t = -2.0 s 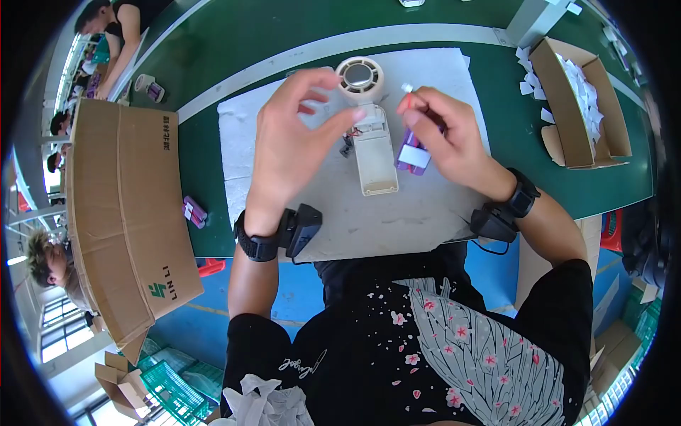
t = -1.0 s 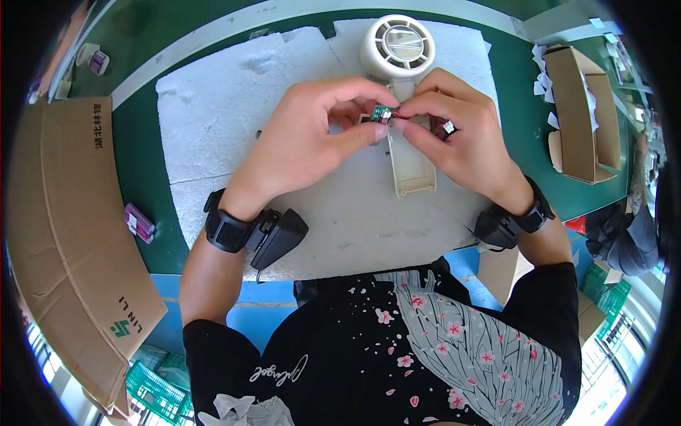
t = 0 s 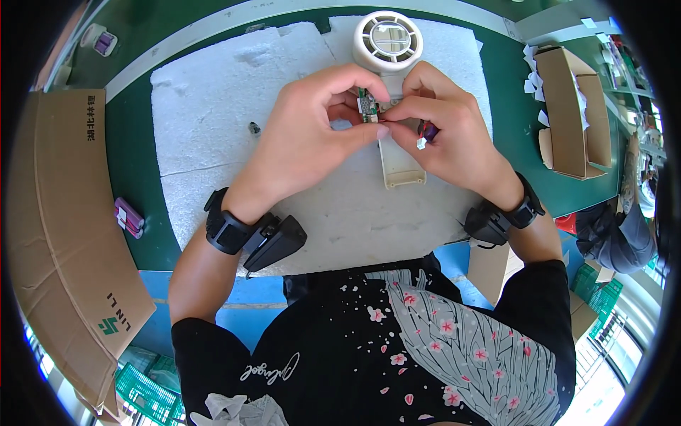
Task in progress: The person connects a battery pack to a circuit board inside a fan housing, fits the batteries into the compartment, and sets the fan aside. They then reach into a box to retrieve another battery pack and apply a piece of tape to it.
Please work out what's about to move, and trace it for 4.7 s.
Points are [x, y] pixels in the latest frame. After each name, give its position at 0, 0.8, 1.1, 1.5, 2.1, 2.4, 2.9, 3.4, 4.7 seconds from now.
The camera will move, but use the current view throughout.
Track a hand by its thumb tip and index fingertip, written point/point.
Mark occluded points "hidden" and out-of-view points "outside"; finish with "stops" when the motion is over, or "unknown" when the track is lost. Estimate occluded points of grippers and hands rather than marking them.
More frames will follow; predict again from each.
small green circuit board: [368, 106] [364, 112] [358, 107] [358, 106] [359, 105] [362, 106] [364, 100] [371, 92] [396, 92]
purple battery pack: [428, 131] hidden hidden hidden [455, 136] [446, 126] [440, 123] [442, 125] [441, 114]
left hand: [375, 129]/[389, 104] [383, 142]/[379, 120] [396, 120]/[386, 110] [383, 108]/[379, 110] [374, 125]/[378, 108] [366, 130]/[382, 100] [369, 122]/[382, 90] [371, 115]/[377, 80] [370, 110]/[381, 84]
right hand: [395, 129]/[392, 119] [408, 111]/[395, 96] [404, 110]/[396, 92] [398, 117]/[399, 108] [408, 116]/[405, 106] [399, 123]/[395, 112] [398, 121]/[392, 113] [400, 118]/[398, 109] [394, 110]/[396, 72]

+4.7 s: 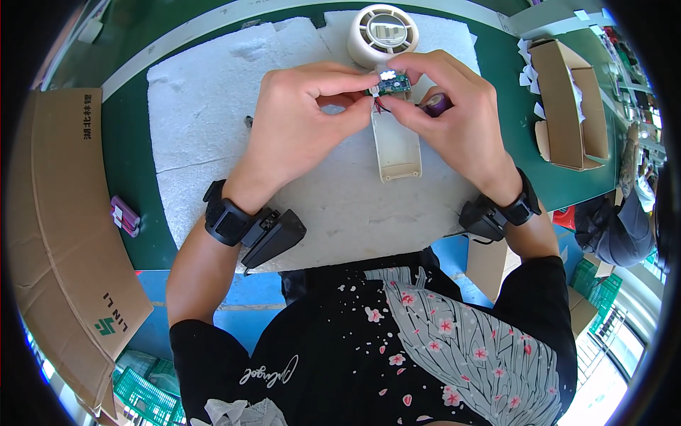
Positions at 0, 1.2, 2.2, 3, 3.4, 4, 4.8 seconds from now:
white handheld fan housing: [390, 94] [387, 91] [386, 93] [387, 90] [367, 75] stops
small green circuit board: [390, 83] [385, 92] [381, 94] [386, 99] [365, 82] stops
purple battery pack: [436, 105] [440, 107] [437, 110] [447, 147] [436, 93] [425, 87] [422, 88]
white tape backing paper: hidden hidden hidden [452, 159] [448, 94] [438, 86] [433, 87]
left hand: [365, 103]/[376, 77] [374, 116]/[381, 83] [368, 113]/[375, 82] [375, 110]/[400, 87] [356, 96]/[375, 69] stops
right hand: [389, 102]/[391, 64] [399, 96]/[400, 79] [395, 97]/[396, 78] [397, 124]/[398, 96] [425, 107]/[423, 72] [441, 104]/[441, 93] [443, 97]/[442, 89]

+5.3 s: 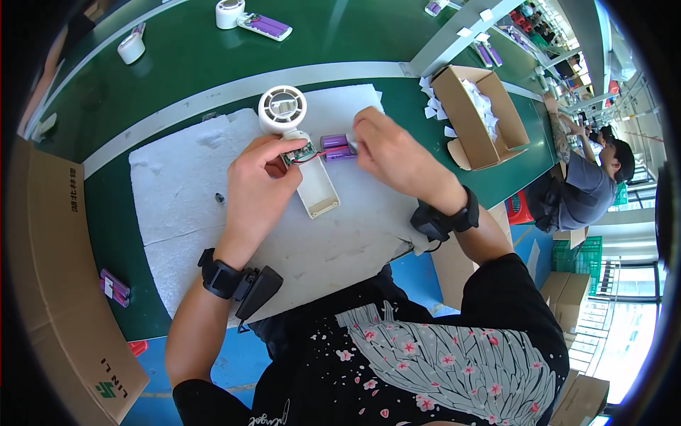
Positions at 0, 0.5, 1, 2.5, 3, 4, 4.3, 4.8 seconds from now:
purple battery pack: [344, 147] [344, 147] [344, 151] [357, 188] [359, 180] [326, 197] [325, 193] [322, 190]
left hand: [294, 169]/[302, 142] [290, 168]/[300, 144] [290, 171]/[302, 144] [303, 172]/[306, 145] [303, 169]/[308, 146] [295, 172]/[313, 148] [297, 171]/[312, 146] [311, 188]/[309, 149]
right hand: [364, 145]/[365, 139] [382, 133]/[377, 110] [341, 172]/[323, 140] [375, 198]/[315, 153] [379, 213]/[327, 153] [346, 222]/[328, 189] [342, 219]/[336, 193] [331, 216]/[310, 166]

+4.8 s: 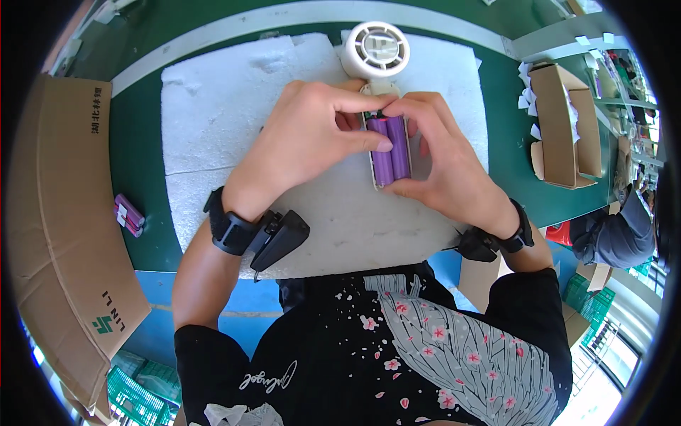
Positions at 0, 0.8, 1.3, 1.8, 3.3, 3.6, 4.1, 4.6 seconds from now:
white handheld fan housing: [381, 96] [391, 1] outside stops
purple battery pack: [389, 150] [388, 24] [490, 7] stops
white handheld fan housing: hidden outside outside outside [331, 10] [394, 92] [390, 103] [393, 106]
small green circuit board: hidden hidden hidden hidden [289, 21] [354, 101] [354, 115] [367, 123]
purple battery pack: hidden hidden hidden hidden [423, 64] [422, 64] [427, 98] [416, 141]
left hand: [380, 147]/[389, 102] [348, 78]/[342, 29] [140, 147]/[108, 141] [188, 164]/[185, 150] [306, 28]/[312, 11] [390, 134]/[381, 96] [366, 129]/[363, 112] [371, 145]/[373, 123]
right hand: [394, 184]/[387, 122] [407, 68]/[407, 18] [411, 61]/[411, 46] [373, 124]/[377, 56] [383, 73]/[395, 75] [392, 81]/[398, 67] [400, 115]/[412, 95] [386, 135]/[409, 131]

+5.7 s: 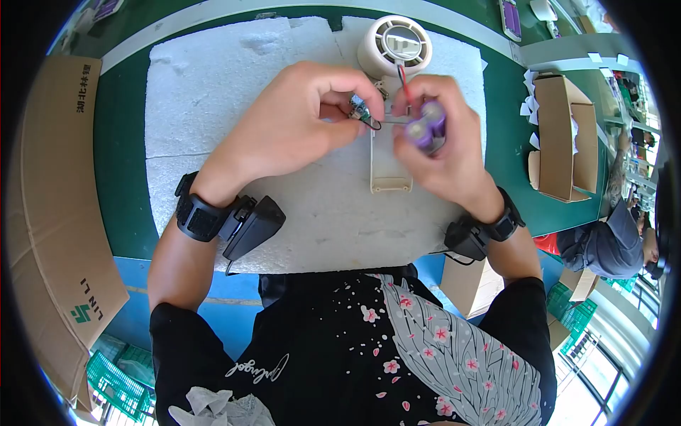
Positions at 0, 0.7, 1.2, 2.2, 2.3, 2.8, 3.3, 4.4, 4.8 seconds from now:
small green circuit board: [360, 108] [357, 103] [355, 100] [368, 91] [371, 92] [383, 96] [388, 96] [388, 89] [389, 97]
purple battery pack: [426, 126] [440, 131] [432, 136] [430, 138] [428, 139] [427, 122] [426, 117] [430, 109] [431, 114]
left hand: [357, 131]/[372, 119] [379, 116]/[379, 106] [360, 121]/[374, 96] [361, 119]/[378, 87] [361, 118]/[379, 86] [359, 114]/[396, 79] [356, 107]/[383, 80] [376, 115]/[387, 77] [371, 121]/[389, 82]
right hand: [391, 126]/[405, 110] [399, 116]/[396, 109] [389, 121]/[384, 108] [389, 124]/[387, 118] [387, 124]/[386, 120] [393, 109]/[403, 85] [389, 109]/[402, 85] [392, 100]/[400, 76] [397, 104]/[407, 85]

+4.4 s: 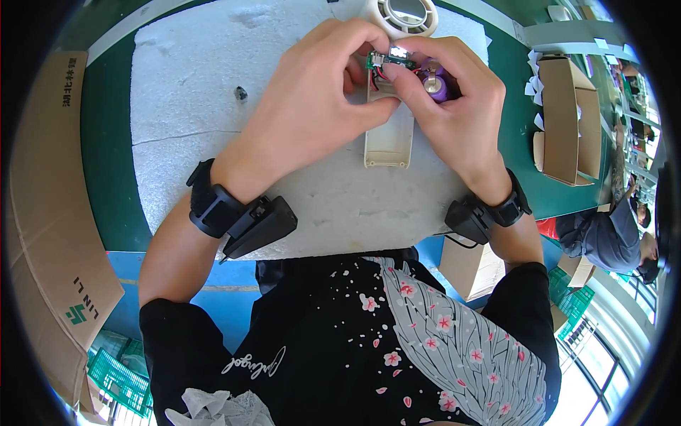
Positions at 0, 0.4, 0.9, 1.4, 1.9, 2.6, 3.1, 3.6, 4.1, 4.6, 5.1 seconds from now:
white handheld fan housing: [393, 72] [390, 70] [390, 71] [390, 73] [397, 72] [369, 64] [362, 63] [355, 66] [358, 64] [359, 65] [365, 63]
small green circuit board: [389, 61] [391, 70] [388, 71] [391, 75] [400, 81] [360, 73] [353, 72] [348, 74] [351, 71] [351, 73] [360, 70]
purple battery pack: [435, 82] [433, 87] [435, 92] [436, 93] [455, 93] [443, 83] [429, 80] [436, 86] [445, 88] [445, 88] [437, 104]
white tape backing paper: hidden hidden hidden hidden hidden hidden hidden [417, 77] [425, 75] [583, 100] hidden
left hand: [377, 89]/[388, 48] [372, 95]/[390, 54] [367, 91]/[392, 55] [379, 78]/[398, 55] [371, 81]/[398, 69] [346, 84]/[365, 62] [333, 86]/[357, 58] [326, 85]/[352, 58] [329, 85]/[355, 58] [333, 87]/[356, 59] [342, 82]/[365, 54]
right hand: [394, 72]/[403, 47] [399, 77]/[410, 58] [399, 80]/[403, 61] [399, 79]/[407, 62] [408, 119]/[403, 81] [428, 90]/[434, 78] [418, 101]/[430, 101] [426, 100]/[440, 103] [441, 92]/[446, 92] [554, 89]/[559, 77] [408, 124]/[390, 75]

